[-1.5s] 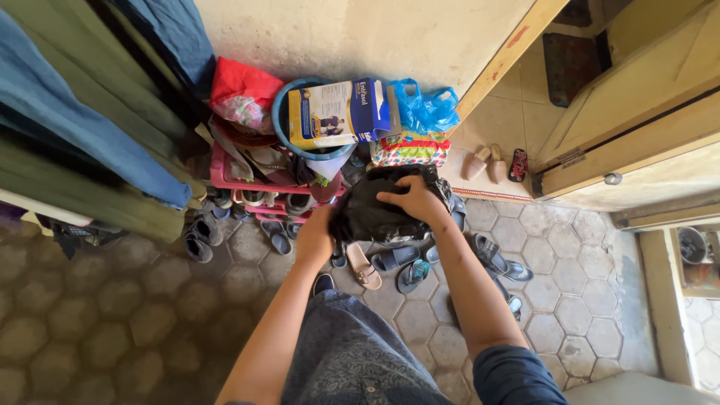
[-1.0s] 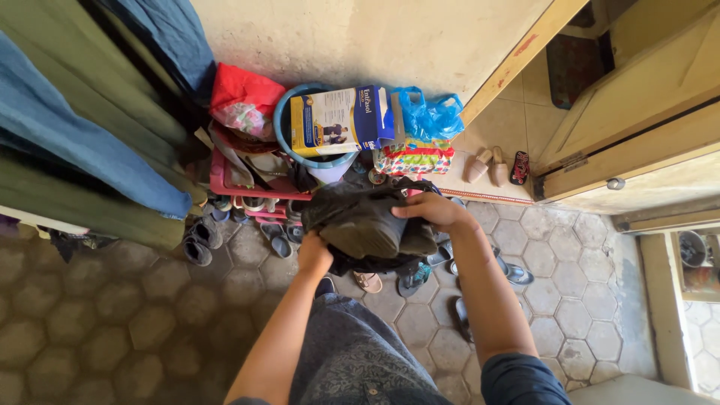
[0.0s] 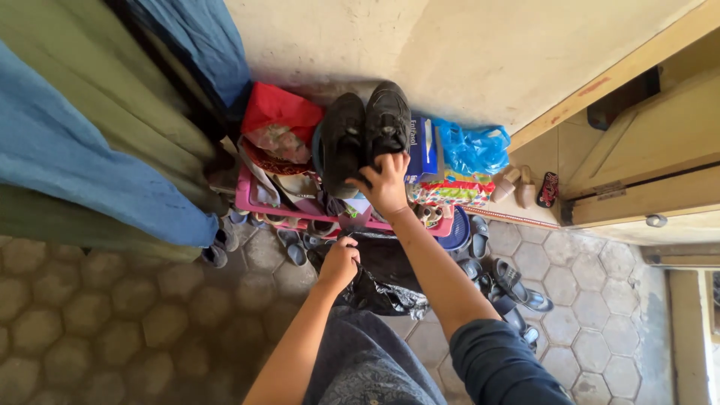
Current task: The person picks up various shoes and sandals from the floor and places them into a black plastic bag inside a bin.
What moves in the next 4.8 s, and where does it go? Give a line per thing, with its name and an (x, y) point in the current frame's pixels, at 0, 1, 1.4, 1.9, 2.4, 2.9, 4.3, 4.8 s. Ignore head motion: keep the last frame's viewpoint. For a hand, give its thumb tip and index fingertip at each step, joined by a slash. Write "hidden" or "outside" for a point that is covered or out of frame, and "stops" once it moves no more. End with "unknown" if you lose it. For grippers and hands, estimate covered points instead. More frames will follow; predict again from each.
black plastic bag: (380, 276) (379, 258) (373, 265) (360, 270) (359, 273) (353, 269) (343, 268) (356, 272)
pair of black sneakers: (366, 135) (355, 147) (356, 134) (353, 138) (348, 145) (350, 137) (337, 147) (350, 130)
left hand: (352, 257)/(356, 261) (337, 231)/(344, 231) (345, 219)/(349, 214) (336, 221)/(342, 217) (332, 225)/(337, 222) (333, 215)/(335, 202) (317, 217)/(304, 190) (346, 213)/(327, 169)
right hand: (349, 182)/(364, 172) (360, 196)/(353, 173) (363, 183)/(360, 163) (357, 190)/(355, 166) (358, 199)/(360, 173) (358, 189)/(364, 162) (346, 202)/(347, 188) (379, 175)/(377, 158)

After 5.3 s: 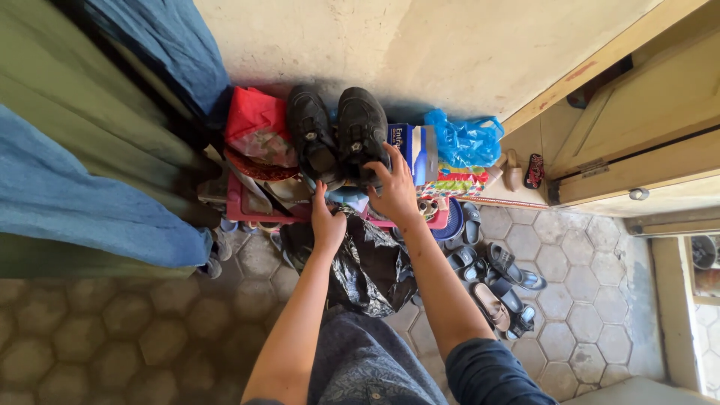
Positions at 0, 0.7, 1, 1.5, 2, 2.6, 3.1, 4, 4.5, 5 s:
black plastic bag: (366, 268) (354, 272) (349, 275) (346, 274) (359, 281) (361, 322) (325, 355) (271, 299) (300, 283) (367, 303)
pair of black sneakers: (338, 135) (331, 146) (336, 148) (340, 145) (358, 144) (327, 280) (314, 304) (329, 261) stops
left hand: (338, 213)/(318, 179) (327, 220)/(299, 180) (328, 219)/(309, 181) (327, 225)/(319, 184) (328, 240)/(334, 213) (328, 316)/(325, 317) (297, 355)/(302, 348) (292, 307)/(296, 299) (314, 302)/(318, 289) (356, 322)/(342, 300)
right hand: (372, 187)/(369, 163) (352, 201)/(336, 185) (333, 193)/(323, 174) (343, 195)/(345, 182) (358, 187)/(365, 183) (349, 315)/(357, 302) (314, 309)/(324, 303) (338, 260)/(336, 261) (334, 281)/(336, 265) (414, 295)/(406, 293)

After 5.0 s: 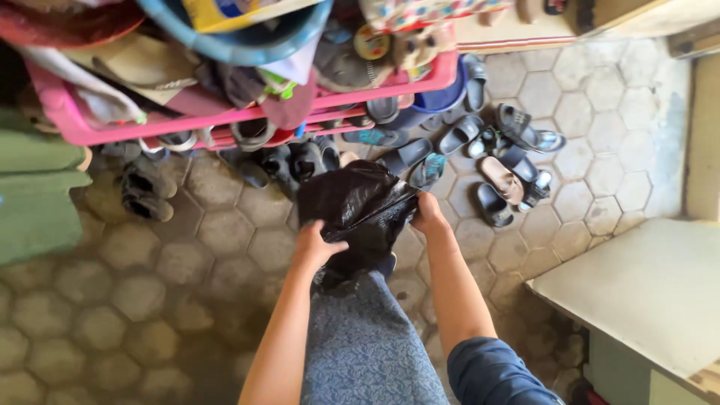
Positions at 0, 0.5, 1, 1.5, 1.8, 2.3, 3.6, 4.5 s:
black plastic bag: (354, 216) (443, 232) (486, 182) (487, 117) (470, 90) (440, 92) (417, 96) (482, 76)
blue plastic waste basket: (436, 94) (436, 94) (436, 94) (436, 94) (436, 94) (436, 94) (411, 91) (468, 67)
left hand: (343, 244)/(320, 221) (399, 190)/(417, 190) (471, 154)/(466, 135) (467, 132)/(461, 103) (453, 110)/(443, 87) (414, 96)/(404, 90) (391, 128)/(381, 135) (431, 101)/(439, 102)
right hand: (412, 192)/(402, 191) (464, 223)/(461, 195) (503, 169)/(495, 161) (506, 111)/(508, 95) (485, 87)/(483, 72) (451, 61)/(460, 48) (451, 107)/(438, 108) (541, 101)/(539, 105)

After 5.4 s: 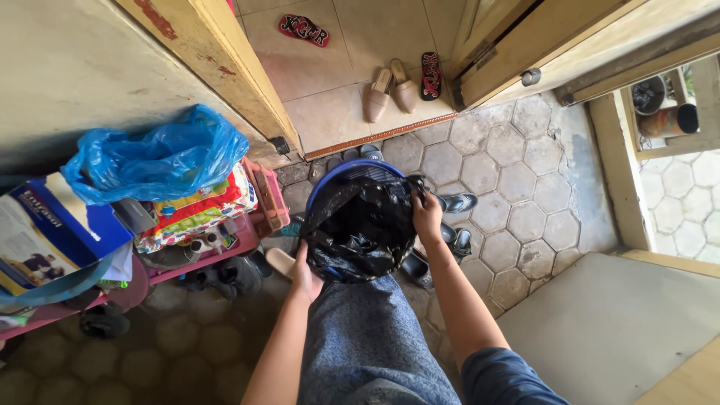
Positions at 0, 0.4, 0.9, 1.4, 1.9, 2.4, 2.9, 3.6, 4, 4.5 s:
black plastic bag: (358, 228) (355, 245) (359, 251) (367, 264) (373, 272) (372, 279) (344, 255) (399, 242) (412, 243) (354, 241)
blue plastic waste basket: (358, 217) (351, 235) (357, 238) (365, 263) (371, 271) (373, 280) (345, 258) (397, 245) (411, 243) (357, 245)
left hand: (302, 240)/(322, 233) (288, 246)/(298, 240) (294, 239)/(303, 256) (316, 243)/(313, 266) (322, 245)/(313, 272) (302, 246)/(311, 261) (273, 256)/(288, 255) (325, 248)/(337, 262) (344, 251)/(357, 268) (308, 257)/(324, 260)
right hand: (414, 192)/(413, 193) (422, 195)/(416, 193) (424, 209)/(429, 197) (381, 204)/(377, 193) (367, 203)/(381, 208) (393, 216)/(398, 223) (394, 206)/(387, 204) (364, 245)/(367, 223) (379, 246)/(376, 232) (357, 211)/(353, 209)

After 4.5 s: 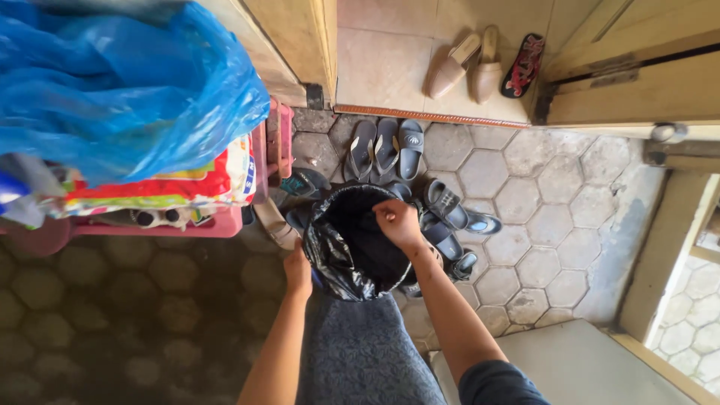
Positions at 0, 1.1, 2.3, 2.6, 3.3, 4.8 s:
black plastic bag: (358, 241) (333, 164) (342, 147) (331, 175) (294, 239) (294, 201)
blue plastic waste basket: (358, 243) (334, 166) (343, 148) (330, 177) (293, 241) (294, 204)
left hand: (298, 241)/(315, 249) (305, 182)/(289, 175) (333, 179)/(316, 171) (326, 216)/(319, 209) (300, 278)/(293, 272) (310, 213)/(311, 196)
right hand: (377, 216)/(373, 211) (381, 165)/(391, 166) (385, 171)/(390, 170) (385, 186)/(390, 187) (331, 212)/(326, 203) (321, 182)/(314, 175)

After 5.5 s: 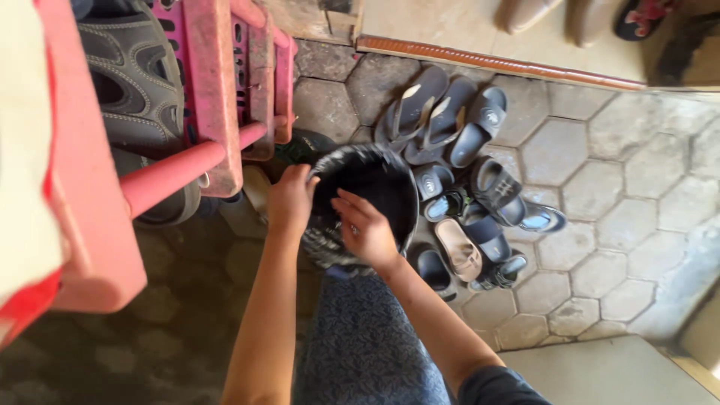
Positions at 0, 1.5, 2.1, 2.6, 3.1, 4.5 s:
black plastic bag: (360, 208) (343, 101) (355, 100) stops
blue plastic waste basket: (360, 210) (343, 103) (355, 103) stops
left hand: (317, 177)/(308, 172) (304, 156)/(291, 155) (311, 155)/(308, 149) (309, 156)/(288, 152) (354, 134)/(426, 138) unknown
right hand: (347, 218)/(335, 202) (419, 131)/(422, 131) (422, 138)/(423, 135) (425, 146)/(438, 132) (371, 265)/(398, 159) unknown

